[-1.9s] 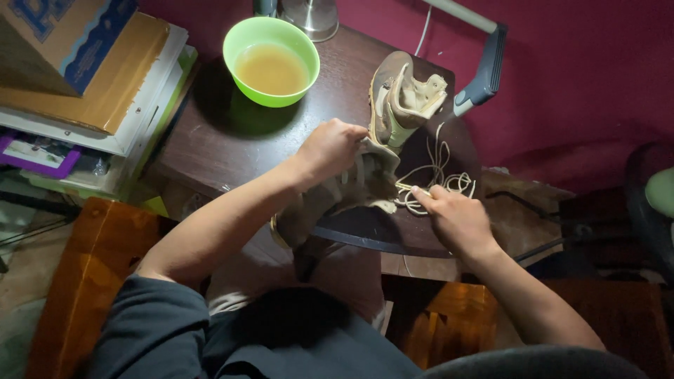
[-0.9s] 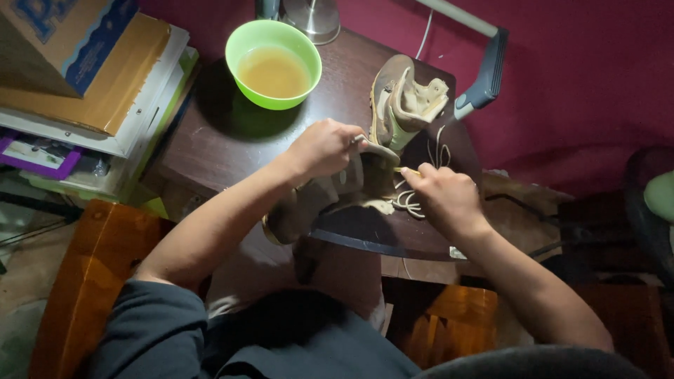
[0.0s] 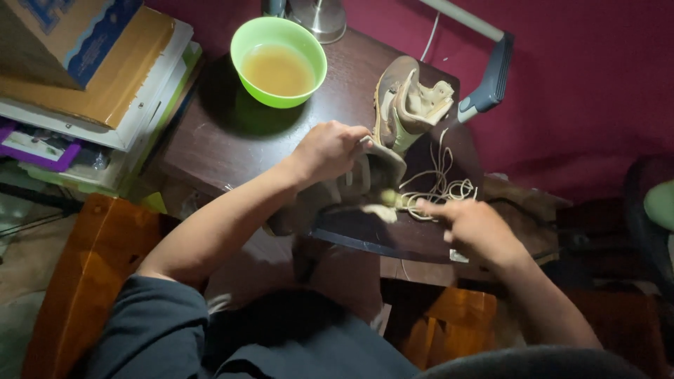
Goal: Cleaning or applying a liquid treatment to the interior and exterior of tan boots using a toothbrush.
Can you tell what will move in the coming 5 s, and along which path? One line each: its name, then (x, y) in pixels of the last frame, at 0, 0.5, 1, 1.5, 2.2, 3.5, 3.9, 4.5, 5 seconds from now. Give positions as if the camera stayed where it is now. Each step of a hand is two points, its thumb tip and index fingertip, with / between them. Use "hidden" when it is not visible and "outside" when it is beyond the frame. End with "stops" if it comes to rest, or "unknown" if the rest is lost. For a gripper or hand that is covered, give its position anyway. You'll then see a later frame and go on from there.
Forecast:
tan boot: (342, 189) (348, 192) (351, 182) (343, 181) (343, 162) (337, 163) (350, 165) stops
yellow toothbrush: (409, 202) (390, 194) (365, 195) (388, 172) (364, 175) (347, 147) (324, 169) (329, 166) (346, 197)
left hand: (365, 144)/(357, 146) (370, 146)/(371, 146) (327, 180)/(346, 183) (325, 187)/(340, 178) (335, 207)/(312, 169) (321, 201)/(294, 127) (332, 189)/(315, 136) (339, 189)/(315, 136) (345, 197)/(315, 142)
right hand: (448, 240)/(422, 207) (398, 212)/(387, 195) (398, 233)/(377, 196) (407, 189)/(394, 174) (379, 179)/(382, 179) (381, 202)/(359, 160) (345, 223)/(331, 181) (351, 221)/(337, 180) (373, 264)/(357, 212)

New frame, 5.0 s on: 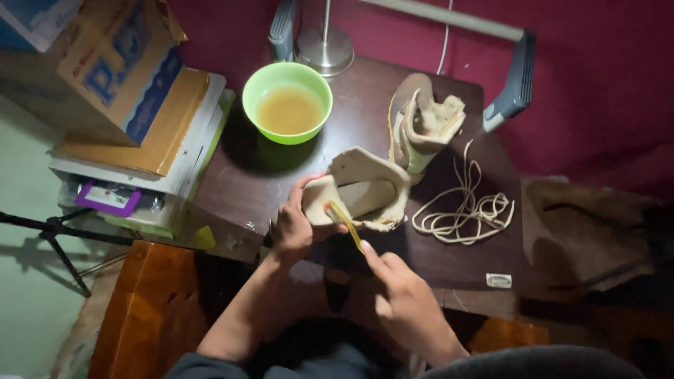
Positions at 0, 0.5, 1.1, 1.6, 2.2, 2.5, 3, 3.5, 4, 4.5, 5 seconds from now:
tan boot: (353, 195) (351, 197) (349, 197) (348, 196) (364, 196) (359, 187) (348, 187) (347, 192) (342, 195) (368, 181) (362, 186)
yellow toothbrush: (351, 230) (339, 227) (333, 226) (330, 228) (362, 206) (355, 202) hidden hidden hidden hidden hidden
left hand: (349, 230)/(317, 177) (343, 229)/(309, 184) (340, 227)/(307, 184) (336, 229)/(305, 187) (349, 233)/(326, 181) (347, 227)/(316, 176) (339, 219)/(304, 185) (345, 227)/(306, 179) (341, 223)/(307, 175) (329, 212)/(303, 174) (334, 184)/(310, 152)
right hand: (383, 299)/(362, 244) (365, 286)/(351, 243) (362, 306)/(342, 243) (362, 300)/(343, 245) (382, 250)/(368, 222) (367, 234)/(367, 226) (335, 203)/(342, 207) (338, 196)/(340, 199) (348, 225)/(362, 208) (332, 236)/(324, 219) (328, 232)/(342, 239)

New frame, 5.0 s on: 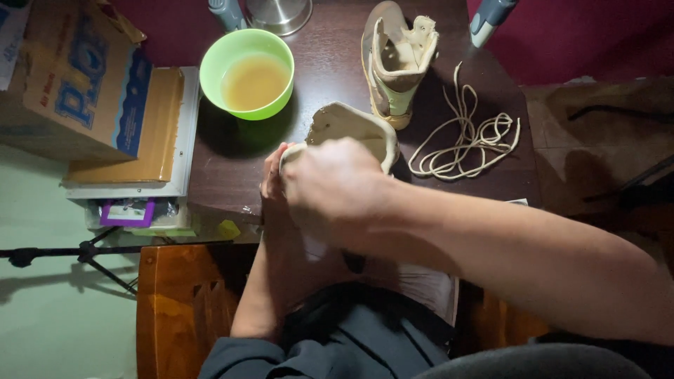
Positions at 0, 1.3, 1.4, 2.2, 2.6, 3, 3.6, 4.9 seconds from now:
tan boot: (342, 142) (332, 154) stops
yellow toothbrush: hidden (318, 178) (325, 165) (314, 179) (328, 173) (300, 202) (312, 166) (338, 187)
left hand: (312, 148)/(278, 120) (328, 177)/(277, 149) (333, 183)/(279, 153) (327, 181)/(276, 150) (330, 184)/(279, 153) (321, 179)/(280, 155) (328, 181)/(284, 148) (318, 189)/(280, 152)
right hand: (305, 199)/(322, 202) (358, 226)/(333, 192) (360, 218)/(338, 186) (355, 226)/(330, 193) (366, 224)/(341, 190) (348, 237)/(313, 209) (371, 212)/(335, 184) (375, 240)/(355, 203)

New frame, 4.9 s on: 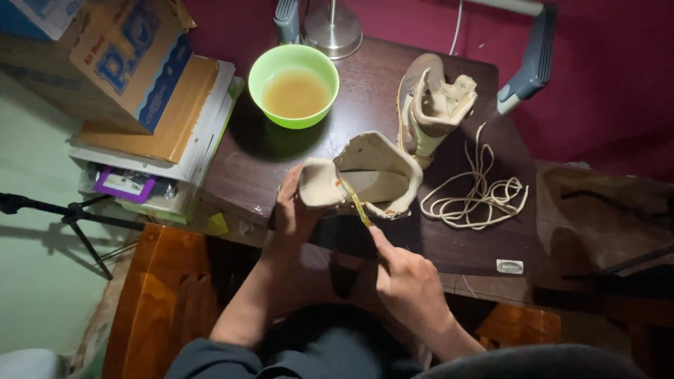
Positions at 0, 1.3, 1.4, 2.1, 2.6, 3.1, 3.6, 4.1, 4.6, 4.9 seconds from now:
tan boot: (360, 179) (355, 178) (356, 178) (350, 182) (353, 181) (343, 183) (341, 180) (346, 182) stops
yellow toothbrush: (359, 208) (351, 213) (359, 206) (344, 203) (358, 203) (410, 166) (374, 182) (381, 186) (376, 189) (375, 189)
left hand: (339, 205)/(312, 163) (327, 197)/(309, 166) (335, 203)/(307, 163) (330, 198)/(306, 163) (346, 200)/(320, 160) (358, 203)/(344, 149) (352, 199)/(347, 154) (351, 199)/(348, 157) (353, 199)/(348, 158) (356, 202)/(349, 161)
right hand: (384, 266)/(371, 227) (378, 282)/(366, 233) (385, 268)/(372, 225) (384, 275)/(360, 220) (385, 241)/(382, 205) (431, 188)/(420, 184) (401, 186)/(392, 178) (407, 199)/(399, 185) (407, 212)/(394, 191) (405, 205)/(393, 191)

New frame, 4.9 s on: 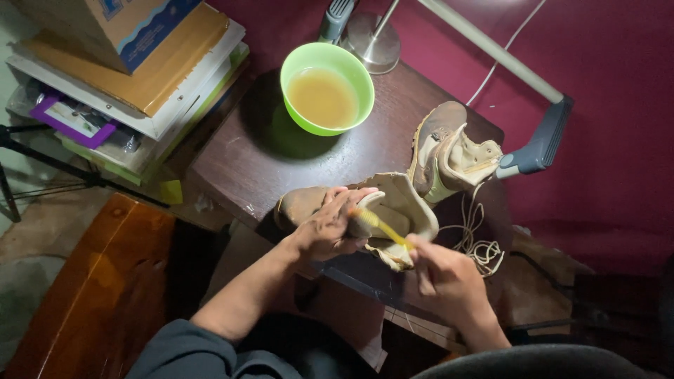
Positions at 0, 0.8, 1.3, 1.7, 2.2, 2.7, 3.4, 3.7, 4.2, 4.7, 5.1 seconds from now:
yellow toothbrush: (390, 232) (403, 222) (417, 213) (407, 223) (409, 237) (411, 232) (420, 205) (410, 211) (394, 220) (392, 216) (364, 251)
left hand: (368, 240)/(373, 196) (370, 240)/(376, 195) (378, 248)/(381, 190) (377, 255)/(381, 194) (383, 245)/(387, 196) (379, 251)/(387, 185) (372, 248)/(377, 184) (361, 248)/(362, 189) (349, 249)/(340, 225) (348, 251)/(337, 221) (355, 231)/(326, 215)
right hand: (417, 259)/(407, 240) (425, 247)/(411, 242) (436, 235)/(426, 227) (430, 246)/(419, 232) (440, 254)/(430, 237) (438, 259)/(429, 235) (434, 233)/(432, 217) (425, 240)/(419, 222) (409, 241)/(399, 241) (412, 241)/(401, 230) (376, 321)/(375, 263)

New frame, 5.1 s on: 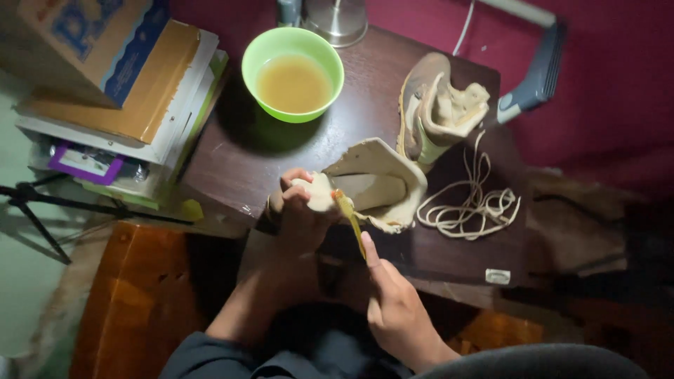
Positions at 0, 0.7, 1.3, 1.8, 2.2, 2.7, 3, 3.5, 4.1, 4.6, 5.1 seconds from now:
tan boot: (353, 189) (358, 194) (367, 192) (364, 202) (375, 219) (374, 214) (362, 224) (353, 234) (367, 219) (367, 203) (364, 186)
yellow toothbrush: (355, 225) (371, 236) (477, 231) (433, 190) (404, 271) (437, 197) (401, 228) (379, 246) (381, 246) (441, 223) (474, 119)
left hand: (341, 208)/(307, 199) (329, 208)/(302, 199) (369, 250)/(356, 169) (309, 211)/(353, 153) (338, 170)/(356, 143) (369, 226)/(365, 223) (351, 201)/(349, 213) (344, 214)/(343, 221) (383, 232)/(372, 225) (345, 198)/(344, 200) (368, 163)/(365, 163)
right hand: (380, 291)/(367, 235) (389, 311)/(382, 249) (452, 252)/(465, 221) (409, 233)/(432, 197) (388, 288)/(388, 271) (406, 227)/(412, 195) (416, 263)/(401, 225) (418, 307)/(394, 255) (417, 315)/(392, 260) (460, 275)/(453, 233) (442, 155)/(460, 138)

